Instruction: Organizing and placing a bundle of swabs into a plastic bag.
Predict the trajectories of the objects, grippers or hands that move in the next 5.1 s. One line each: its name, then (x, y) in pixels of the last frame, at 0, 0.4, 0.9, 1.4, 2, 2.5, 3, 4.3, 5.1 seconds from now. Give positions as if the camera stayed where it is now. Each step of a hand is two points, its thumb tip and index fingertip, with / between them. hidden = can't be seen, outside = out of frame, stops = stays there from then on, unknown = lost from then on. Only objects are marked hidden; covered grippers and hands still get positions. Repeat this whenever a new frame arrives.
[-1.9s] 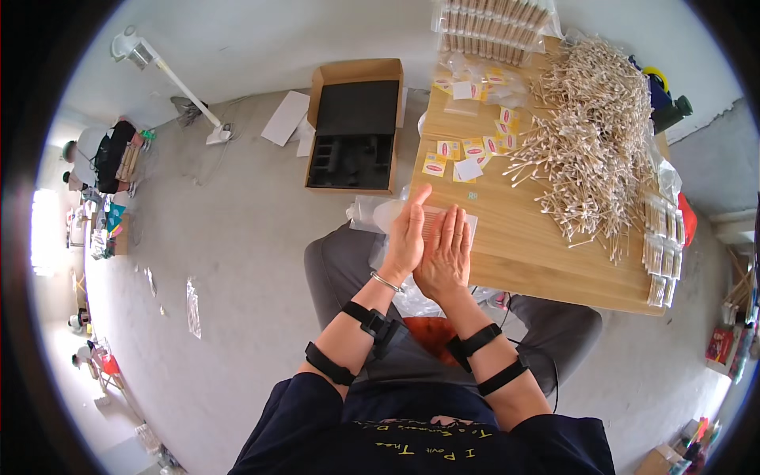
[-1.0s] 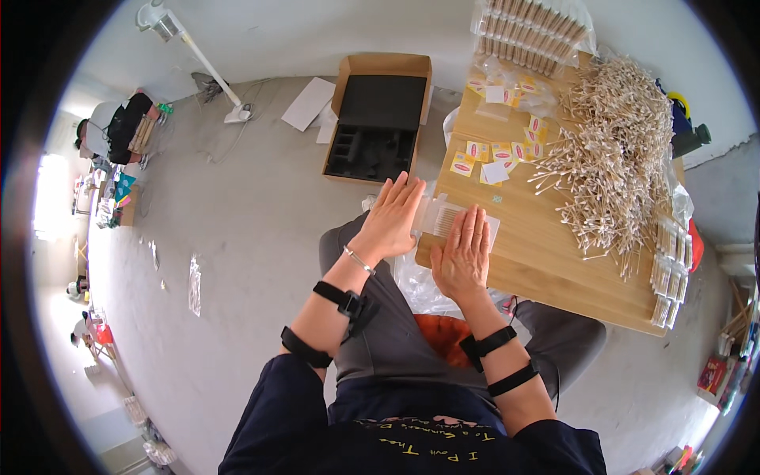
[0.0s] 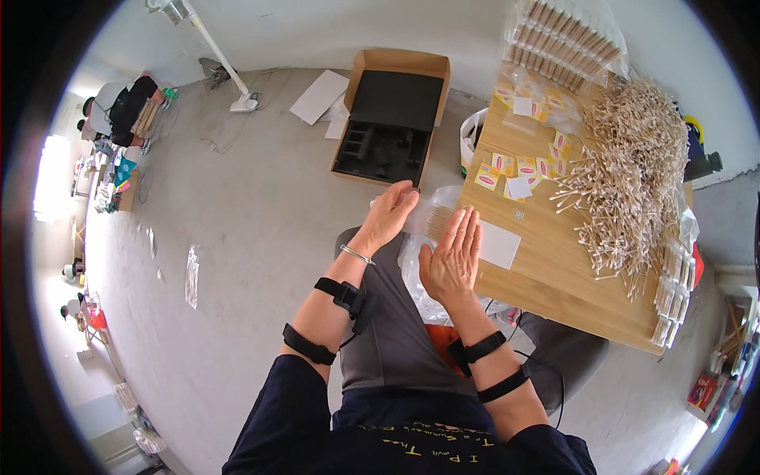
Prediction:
clear plastic bag: (427, 221) (432, 223) (431, 221) (429, 220) (441, 224) stops
yellow label card: hidden hidden hidden hidden hidden hidden hidden (497, 213) (466, 226)
small white label card: (519, 188) (519, 188) (519, 188) (519, 188) (511, 187) (525, 191) (533, 191) stops
left hand: (419, 195)/(412, 185) (435, 204)/(435, 209) (434, 202)/(433, 211) (433, 201)/(434, 210) (433, 202)/(430, 211) (434, 201)/(432, 210) stops
right hand: (425, 248)/(462, 210) (422, 245)/(458, 208) (421, 247)/(456, 208) (416, 250)/(445, 208) (497, 197)/(520, 191) (519, 194)/(523, 200) (542, 195)/(541, 209) (502, 213)/(497, 219) (472, 218)/(470, 220)

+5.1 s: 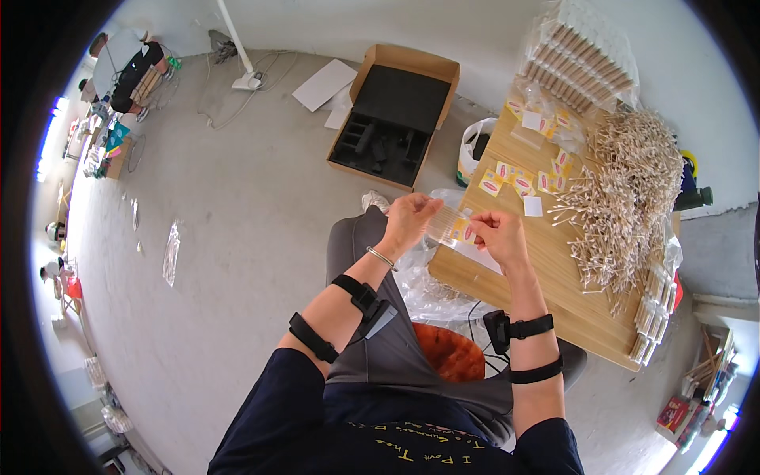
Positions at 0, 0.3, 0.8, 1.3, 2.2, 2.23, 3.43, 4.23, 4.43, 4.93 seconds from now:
yellow label card: (464, 229) (458, 227) (448, 225) (446, 224) (446, 222) (447, 222) (456, 226) stops
left hand: (441, 201)/(435, 210) (440, 201)/(435, 211) (440, 201)/(437, 210) (441, 202)/(437, 212) (439, 199)/(433, 208) (440, 200)/(432, 209) (489, 262)/(501, 246) (493, 263)/(501, 253) stops
right hand: (471, 222)/(469, 223) (466, 220)/(467, 219) (456, 219)/(461, 212) (465, 232)/(485, 211) (426, 253)/(472, 225) (426, 251)/(472, 223) (517, 272)/(545, 254) (534, 257)/(559, 256) (547, 248)/(565, 248) (549, 262)/(554, 262)

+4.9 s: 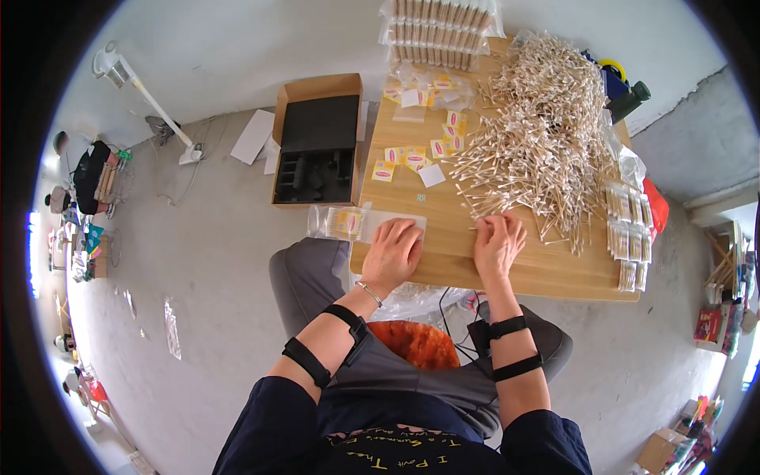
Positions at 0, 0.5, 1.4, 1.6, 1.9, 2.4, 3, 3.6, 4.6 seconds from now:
bundle of cotton swabs: (484, 221) (437, 234) (445, 248) (442, 251) (444, 253) (436, 246) (436, 244) (433, 242) (442, 247)
left hand: (417, 243)/(419, 233) (419, 245)/(424, 214) (428, 252)/(433, 238) (424, 254)/(431, 243) (425, 254)/(430, 246) (427, 251)/(428, 241) (426, 250)/(427, 233) (425, 247)/(427, 218) (426, 250)/(428, 226)
right hand: (481, 223)/(486, 222) (448, 247)/(446, 229) (472, 238)/(468, 220) (463, 242)/(459, 222) (463, 234)/(471, 220) (445, 242)/(443, 235) (449, 241)/(444, 232) (446, 236)/(440, 225) (469, 209)/(471, 205)

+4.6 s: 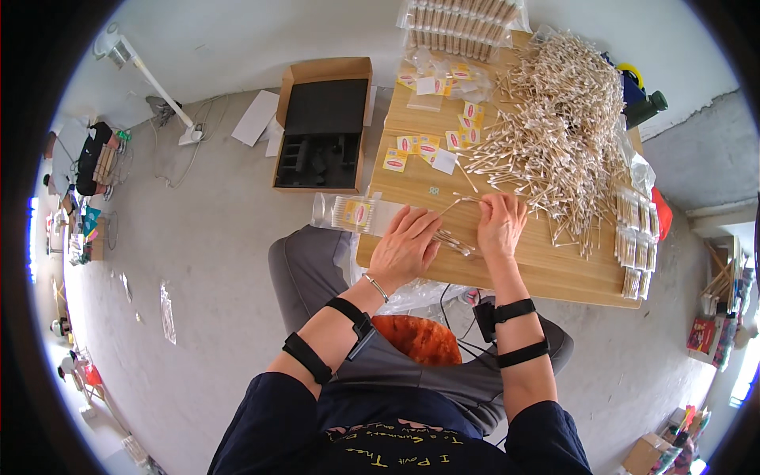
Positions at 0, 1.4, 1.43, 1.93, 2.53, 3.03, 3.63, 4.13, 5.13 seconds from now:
bundle of cotton swabs: (452, 242) (448, 234) (449, 234) (454, 235) (443, 230) (424, 225) (422, 224) (441, 232) (432, 229)
left hand: (435, 245)/(439, 220) (435, 244)/(443, 213) (435, 244)/(443, 214) (434, 242)/(440, 214) (437, 244)/(432, 204) (410, 227)/(411, 194) (408, 221)/(409, 193) (418, 219)/(411, 190) (409, 211)/(417, 187)
right hand: (481, 204)/(483, 201) (470, 229)/(464, 207) (473, 228)/(467, 207) (489, 224)/(491, 210) (459, 217)/(457, 211) (423, 246)/(446, 205) (419, 252)/(439, 209) (474, 230)/(486, 206) (453, 220)/(457, 198)

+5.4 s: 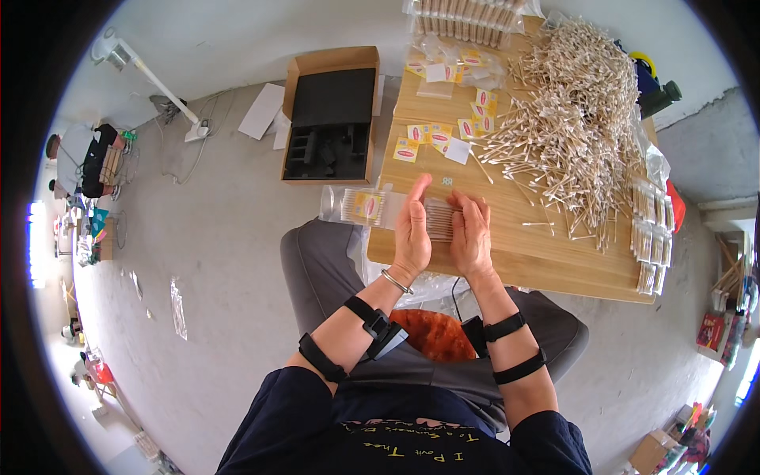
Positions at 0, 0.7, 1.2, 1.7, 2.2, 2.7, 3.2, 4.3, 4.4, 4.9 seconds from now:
left hand: (414, 202)/(424, 175) (400, 195)/(421, 173) (411, 199)/(428, 178) (414, 200)/(425, 175) (415, 196)/(430, 175) (412, 196)/(430, 176) (411, 196)/(427, 175) (443, 262)/(439, 230) stops
right hand: (458, 213)/(456, 192) (458, 232)/(474, 194) (425, 257)/(445, 211) (465, 219)/(479, 187) (463, 211)/(471, 184) (451, 243)/(475, 197) (433, 233)/(465, 194) (435, 249)/(457, 199) stops

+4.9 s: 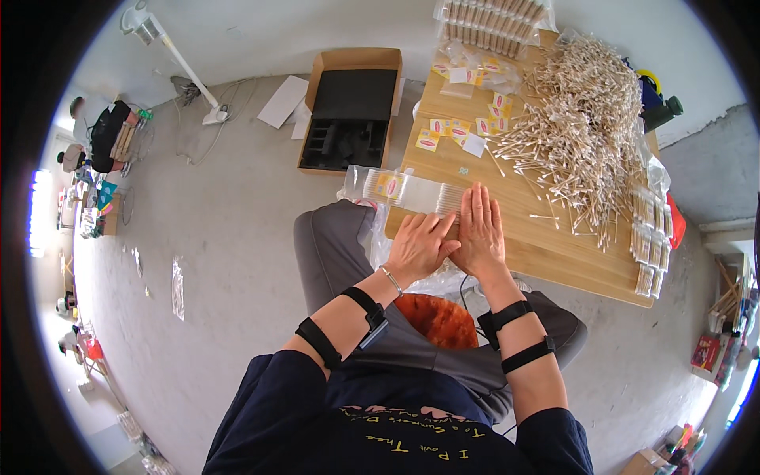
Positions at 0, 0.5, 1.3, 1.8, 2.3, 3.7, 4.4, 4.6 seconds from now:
left hand: (458, 243)/(452, 213) (462, 238)/(453, 208) (467, 232)/(455, 199) (467, 226)/(455, 195) (466, 221)/(455, 192) (439, 192)/(444, 174) (439, 193)/(445, 176) (437, 182)/(443, 167)
right hand: (449, 235)/(471, 189) (450, 232)/(471, 189) (451, 228)/(469, 190) (449, 228)/(468, 190) (447, 230)/(467, 190) (431, 238)/(466, 196) (436, 226)/(464, 195) (436, 220)/(464, 191)

